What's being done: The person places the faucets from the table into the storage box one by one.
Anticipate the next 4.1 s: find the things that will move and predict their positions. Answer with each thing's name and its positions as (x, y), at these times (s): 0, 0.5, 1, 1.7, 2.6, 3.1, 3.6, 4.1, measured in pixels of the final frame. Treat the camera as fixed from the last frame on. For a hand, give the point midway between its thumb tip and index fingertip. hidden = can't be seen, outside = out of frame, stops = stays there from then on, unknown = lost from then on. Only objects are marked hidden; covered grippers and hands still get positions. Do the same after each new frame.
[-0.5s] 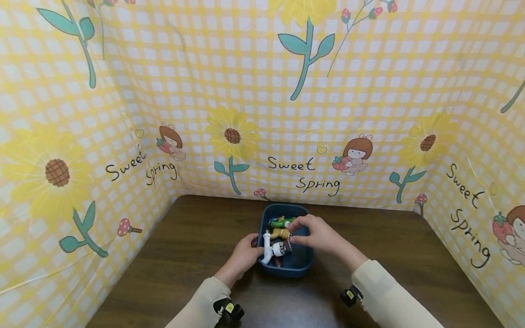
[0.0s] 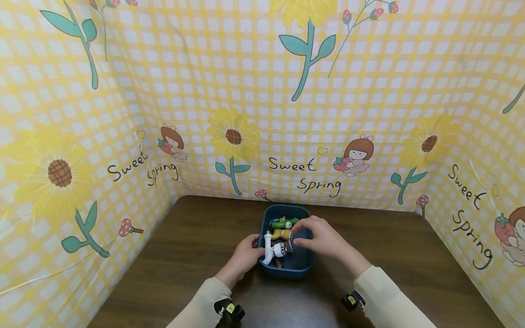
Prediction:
right hand: (283, 236) (288, 235) (292, 236) (295, 240) (303, 241) (305, 241) (308, 239) (309, 239)

